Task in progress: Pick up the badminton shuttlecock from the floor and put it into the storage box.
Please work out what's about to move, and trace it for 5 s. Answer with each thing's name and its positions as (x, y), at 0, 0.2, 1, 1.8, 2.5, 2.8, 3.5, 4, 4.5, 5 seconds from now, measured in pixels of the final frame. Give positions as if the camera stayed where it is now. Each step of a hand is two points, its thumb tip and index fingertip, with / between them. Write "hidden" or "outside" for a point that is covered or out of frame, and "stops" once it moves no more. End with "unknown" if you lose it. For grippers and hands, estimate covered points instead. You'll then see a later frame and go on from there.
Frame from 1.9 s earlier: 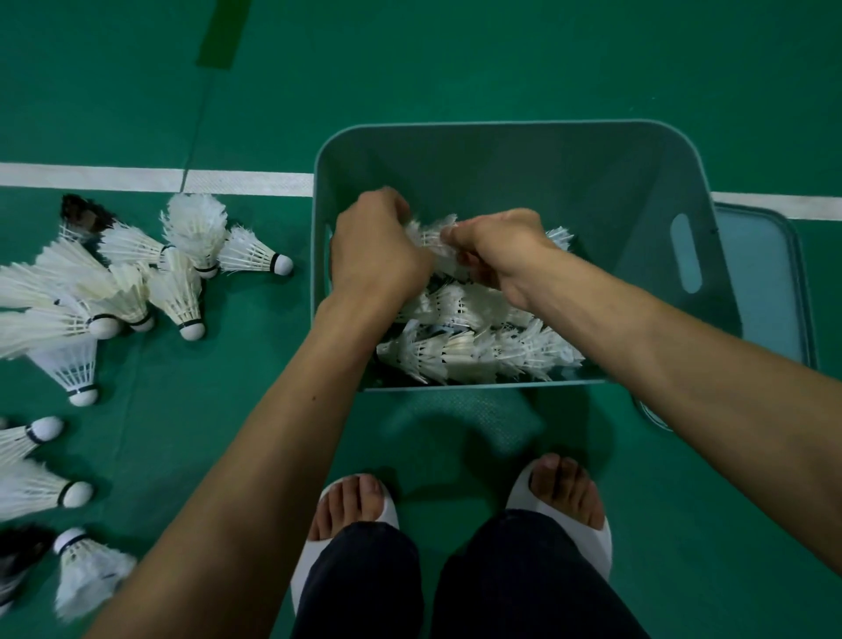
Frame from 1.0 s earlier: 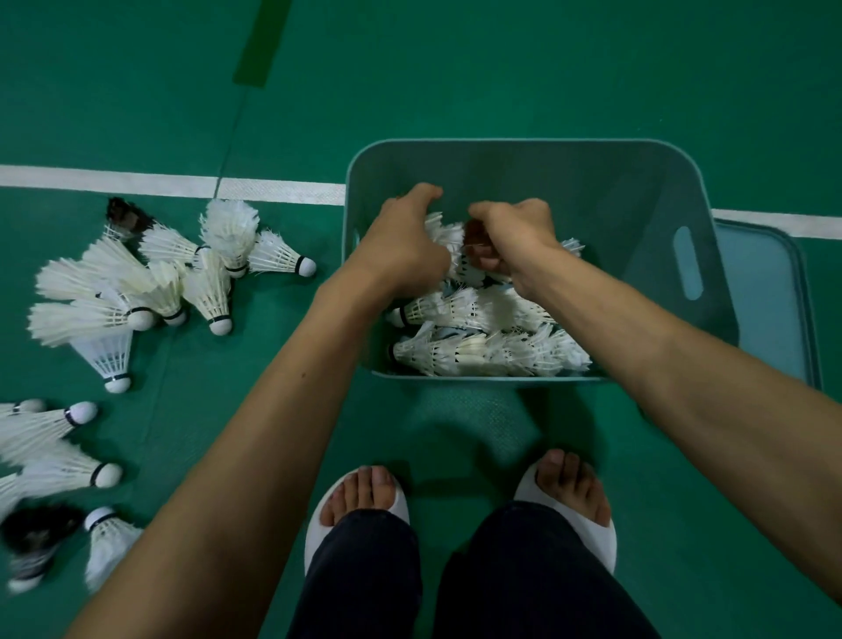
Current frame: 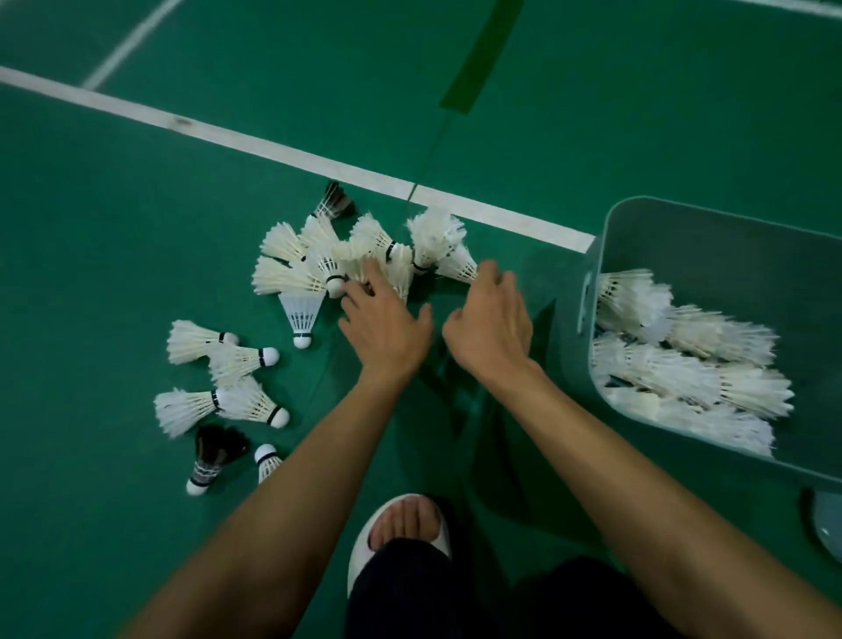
ragged white feather shuttlecock: (433, 237) (433, 237) (464, 256) (726, 185) (669, 315) (654, 297) (691, 318) (691, 318) (691, 318) hidden
white feather shuttlecock: (399, 273) (399, 273) (408, 300) (600, 220) (692, 413) (690, 407) (730, 409) (785, 395) (726, 334) (702, 295)
white feather shuttlecock: (353, 261) (355, 264) (367, 277) (533, 178) (677, 353) (677, 347) (708, 357) (686, 401) (636, 398) (630, 396)
white feather shuttlecock: (374, 238) (372, 238) (390, 219) stops
left hand: (428, 310)/(370, 269) (421, 304)/(352, 260) (411, 321)/(381, 302) (609, 220)/(557, 223) (701, 391)/(670, 381) (696, 385)/(671, 374) (713, 396)/(701, 380) (721, 362)/(671, 370) (689, 353)/(601, 309) (679, 351)/(601, 293)
right hand: (460, 310)/(478, 280) (445, 292)/(473, 234) (433, 263)/(454, 265) (766, 180)/(771, 227) (698, 302)/(700, 301) (671, 284)/(670, 290) (753, 376)/(771, 395) (820, 386)/(830, 374) (768, 320)/(776, 314) (728, 283)/(731, 274)

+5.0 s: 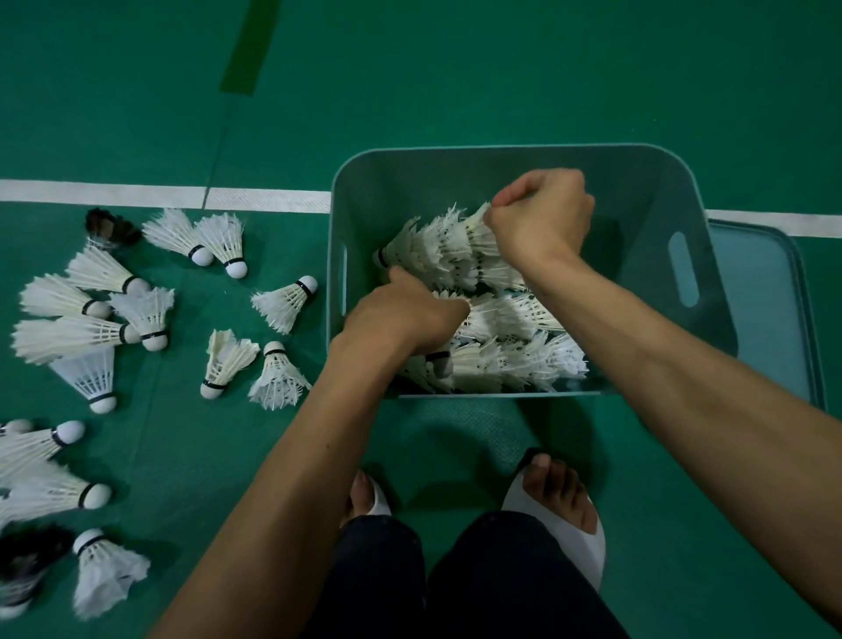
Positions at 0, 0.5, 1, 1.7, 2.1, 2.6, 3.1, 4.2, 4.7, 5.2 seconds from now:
white feather shuttlecock: (441, 356) hidden hidden (509, 278) (561, 239) (508, 233) stops
ragged white feather shuttlecock: (278, 377) (278, 377) (278, 377) (278, 377) (278, 377) (278, 377) (278, 377) (280, 350) (319, 350) (254, 227)
white feather shuttlecock: (226, 361) (226, 361) (226, 361) (226, 361) (226, 361) (226, 361) (226, 361) (192, 336) (183, 285) (166, 185)
white feather shuttlecock: (284, 304) (284, 304) (284, 304) (284, 304) (284, 304) (284, 304) (284, 304) (284, 304) (320, 305) (203, 165)
left hand: (460, 300)/(390, 259) (460, 284)/(415, 232) (461, 283)/(428, 226) (529, 292)/(470, 237) (461, 290)/(402, 201) (442, 289)/(418, 235) (442, 277)/(424, 203) (207, 345)/(197, 351) (332, 308)/(304, 330) (215, 191)/(204, 190)
right hand: (498, 216)/(492, 207) (508, 247)/(500, 229) (494, 230)/(492, 225) (504, 275)/(494, 270) (589, 223)/(588, 250) (530, 225)/(520, 232) (551, 166)/(547, 221) (242, 396)/(266, 365) (271, 419)/(295, 381) (246, 345)/(237, 288)

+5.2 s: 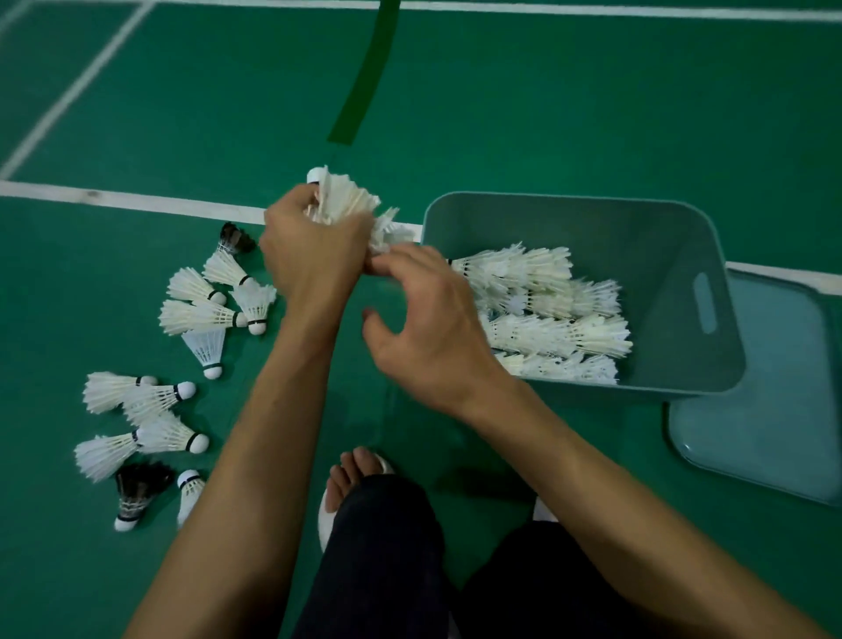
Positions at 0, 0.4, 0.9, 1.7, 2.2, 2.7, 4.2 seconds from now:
ragged white feather shuttlecock: (389, 233) (632, 255) (584, 270) (577, 267) (577, 267) hidden hidden
white feather shuttlecock: (331, 204) (542, 258) (522, 335) (537, 332) (546, 331) (555, 334) (610, 264)
white feather shuttlecock: (345, 194) (546, 249) (548, 326) (596, 304) (614, 257) (598, 269) (588, 267)
left hand: (360, 210)/(350, 210) (556, 276)/(541, 273) (551, 350)/(519, 329) (613, 324)/(580, 322) (579, 323)/(561, 322) (564, 318)/(571, 316) (514, 309)/(527, 243)
right hand: (372, 311)/(370, 273) (662, 265)/(637, 249) (606, 264)/(601, 257) (595, 294)/(609, 314) (643, 252)/(633, 273) (615, 258)/(626, 267) (638, 265)/(627, 253)

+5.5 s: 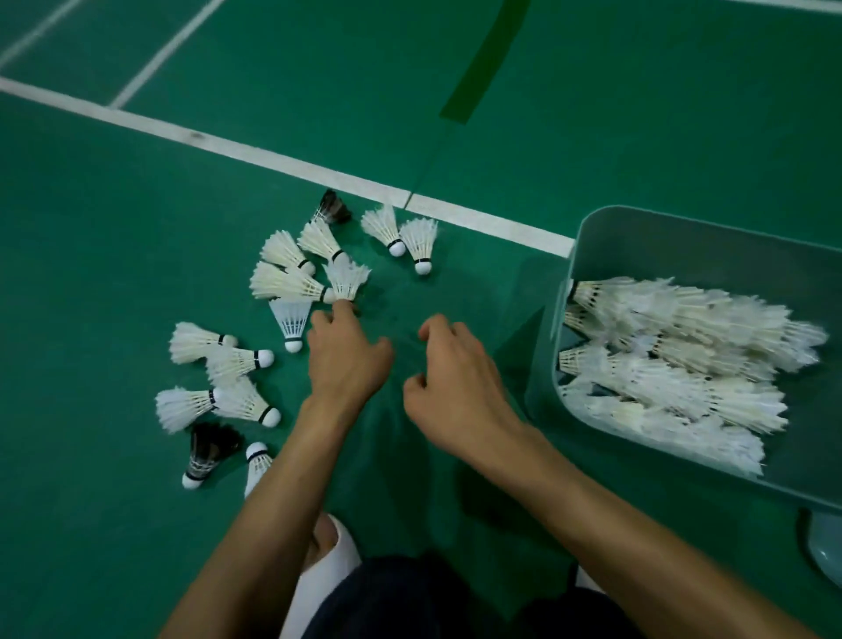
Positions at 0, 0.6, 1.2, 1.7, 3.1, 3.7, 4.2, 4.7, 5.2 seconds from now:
white feather shuttlecock: (345, 279) (332, 271) (342, 282) (789, 322) (605, 330) hidden hidden hidden hidden
white feather shuttlecock: (300, 286) (308, 286) (320, 271) (673, 308) (608, 419) (687, 411) (723, 410) (633, 332) (603, 324)
white feather shuttlecock: (270, 281) (272, 274) (422, 273) (719, 271) hidden (723, 358) (728, 359) (663, 422) (664, 424)
white plastic shuttlecock: (291, 323) hidden hidden (630, 325) (578, 415) (655, 400) (638, 393) (572, 413) (579, 421)
left hand: (382, 342)/(353, 316) (280, 309)/(266, 259) (330, 281)/(302, 242) (685, 275)/(676, 273) (631, 361)/(624, 357) (691, 356)/(687, 365) (666, 310)/(659, 338) (629, 364)/(633, 372) (634, 365)/(640, 364)
right hand: (413, 376)/(421, 340) (332, 278)/(342, 275) (344, 285)/(353, 294) (810, 290)/(819, 305) (600, 315)/(613, 326) (708, 399)/(696, 361) (772, 401)/(768, 395) (660, 338)/(671, 344) (617, 339)/(608, 339)

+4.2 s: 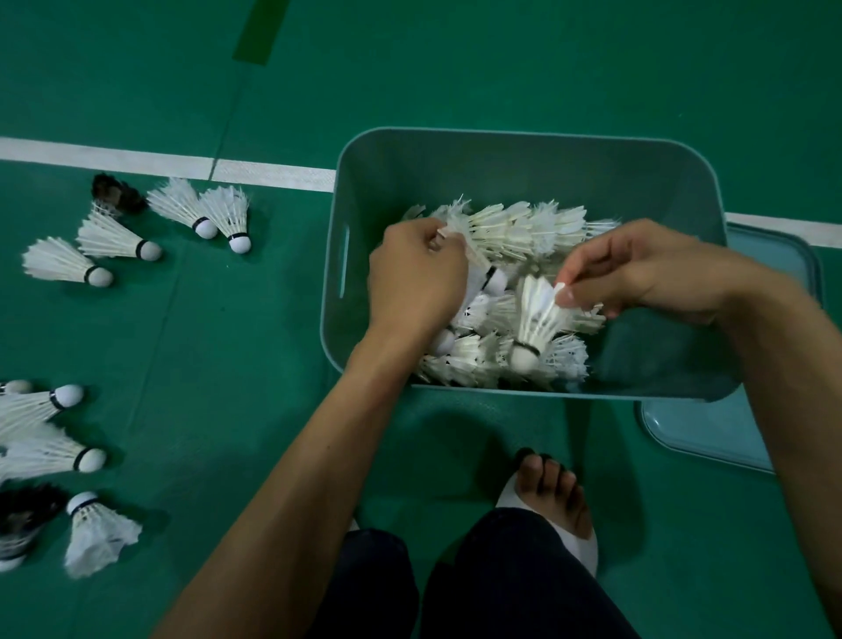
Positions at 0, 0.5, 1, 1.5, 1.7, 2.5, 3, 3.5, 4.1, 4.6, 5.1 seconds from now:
white feather shuttlecock: (537, 323) (446, 264) (418, 263) (390, 262) hidden hidden hidden hidden hidden hidden hidden
white feather shuttlecock: (482, 277) (425, 364) (432, 366) (442, 363) (459, 326) (457, 267) (450, 272) (454, 275) (453, 278) (475, 276) (462, 268)
white plastic shuttlecock: (450, 329) (385, 368) (396, 374) (399, 378) (409, 359) hidden hidden hidden hidden (398, 353) (414, 342)
left hand: (450, 236)/(452, 267) (428, 302)/(427, 311) (430, 302)/(438, 300) (432, 301)/(437, 300) (438, 285)/(440, 297) (427, 311)/(365, 240) (424, 305)/(374, 239) (416, 305)/(374, 262) (417, 303)/(410, 287) (420, 283)/(419, 268) (433, 280)/(438, 268)
right hand: (559, 306)/(560, 299) (463, 266)/(469, 270) (428, 277)/(420, 279) (396, 257)/(424, 265) (443, 217)/(452, 243) (469, 256)/(477, 264) (468, 282)/(478, 280) (476, 288)/(476, 283) (475, 276)/(478, 278) (506, 282)/(508, 276) (483, 280)/(478, 275)

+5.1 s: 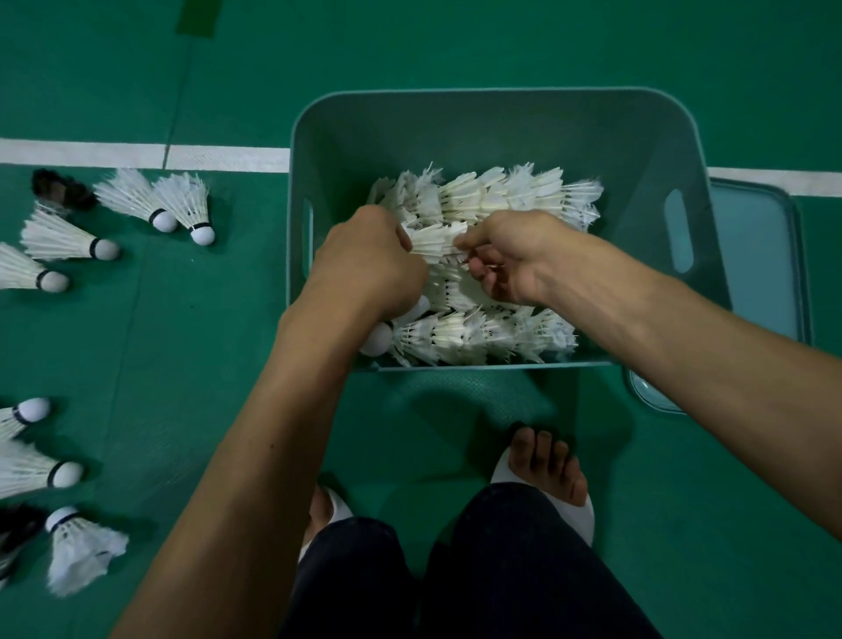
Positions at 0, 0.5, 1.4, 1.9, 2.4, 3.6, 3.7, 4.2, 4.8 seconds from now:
white plastic shuttlecock: (392, 324) (399, 291) (485, 247) (473, 248) (352, 279) hidden hidden hidden hidden
white feather shuttlecock: (32, 469) (32, 469) (32, 469) (32, 469) (32, 469) (82, 402) (26, 353) (295, 193) (557, 251)
white feather shuttlecock: (82, 549) (82, 549) (82, 549) (82, 549) (82, 549) (25, 486) (15, 425) (183, 178) (448, 195)
black feather shuttlecock: (12, 536) (12, 536) (12, 536) (12, 536) (12, 536) hidden hidden (107, 152) (421, 202)
left hand: (407, 257)/(412, 244) (410, 211)/(406, 205) (382, 255)/(386, 243) (380, 255)/(386, 237) (109, 262)/(121, 279) (72, 488)/(36, 488) (42, 430)/(39, 431) (246, 226)/(183, 187) (501, 227)/(454, 221)
right hand: (461, 253)/(455, 249) (471, 217)/(488, 231) (511, 247)/(512, 252) (483, 240)/(498, 259) (30, 211)/(83, 262) (46, 403)/(35, 386) outside (278, 174)/(257, 155) (578, 225)/(586, 201)

